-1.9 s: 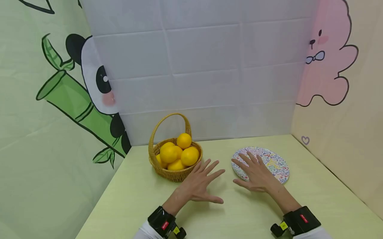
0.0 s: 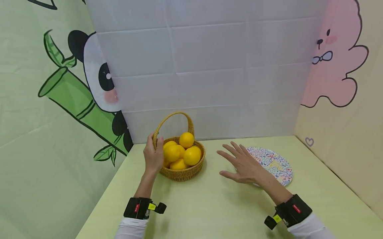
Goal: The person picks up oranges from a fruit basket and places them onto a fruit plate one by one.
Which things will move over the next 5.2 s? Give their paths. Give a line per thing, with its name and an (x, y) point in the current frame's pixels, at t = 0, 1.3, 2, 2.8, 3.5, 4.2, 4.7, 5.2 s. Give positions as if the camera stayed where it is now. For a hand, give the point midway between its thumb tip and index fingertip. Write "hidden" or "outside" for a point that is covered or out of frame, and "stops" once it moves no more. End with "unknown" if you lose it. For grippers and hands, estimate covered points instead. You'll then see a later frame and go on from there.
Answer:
yellow-orange citrus fruit: (192, 156) (192, 156) (194, 156) (194, 156) (193, 155) (197, 154) (205, 153) (222, 151)
left hand: (155, 135) (151, 146) (155, 145) stops
right hand: (214, 162) (182, 155) (182, 157) unknown

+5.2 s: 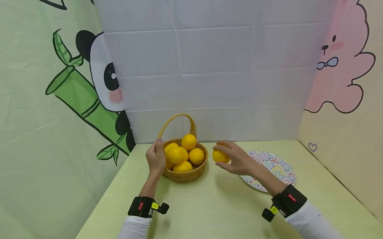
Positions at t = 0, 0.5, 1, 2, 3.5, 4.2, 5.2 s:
yellow-orange citrus fruit: (221, 156) (235, 157) (247, 155) (270, 148) (267, 149) (270, 147) (271, 148)
right hand: (210, 157) (223, 158) (235, 156) (257, 149) (255, 150) (257, 148) (254, 145)

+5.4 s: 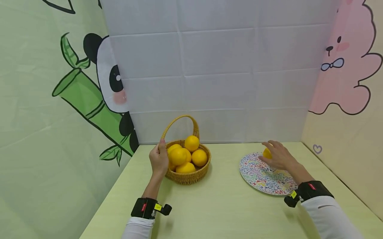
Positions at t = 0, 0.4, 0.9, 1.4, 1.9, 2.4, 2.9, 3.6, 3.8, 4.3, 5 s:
right hand: (255, 150) (255, 148) (235, 147) (209, 152) (186, 158) (173, 160) (168, 159) (167, 159) (168, 160) (168, 160) (173, 158)

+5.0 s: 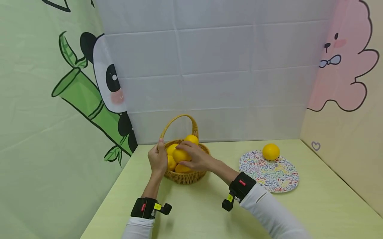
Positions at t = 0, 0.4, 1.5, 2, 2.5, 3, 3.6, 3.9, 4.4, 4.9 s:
yellow-orange citrus fruit: (182, 155) (191, 153) (220, 152) (235, 150) (249, 150) (265, 147) (280, 150) (283, 154) (283, 158) (284, 158)
right hand: (173, 155) (182, 154) (212, 153) (227, 151) (241, 151) (255, 148) (270, 150) (274, 154) (274, 157) (276, 157)

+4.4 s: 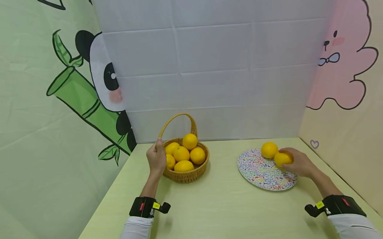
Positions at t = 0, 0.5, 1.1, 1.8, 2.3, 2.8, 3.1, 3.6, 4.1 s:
right hand: (274, 158) (276, 158) (279, 157) (277, 158) (273, 156) (262, 149) (253, 147) (233, 147) (214, 150)

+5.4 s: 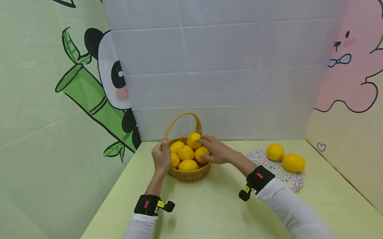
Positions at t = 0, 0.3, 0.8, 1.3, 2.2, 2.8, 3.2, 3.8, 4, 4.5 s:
yellow-orange citrus fruit: (194, 141) (194, 141) (194, 141) (193, 142) (193, 142) (194, 142) (195, 142) (196, 146) (198, 148) (207, 154)
right hand: (193, 149) (187, 146) (181, 142) (178, 141) (183, 142) (184, 142) (187, 143) (190, 148) (191, 150) (200, 155)

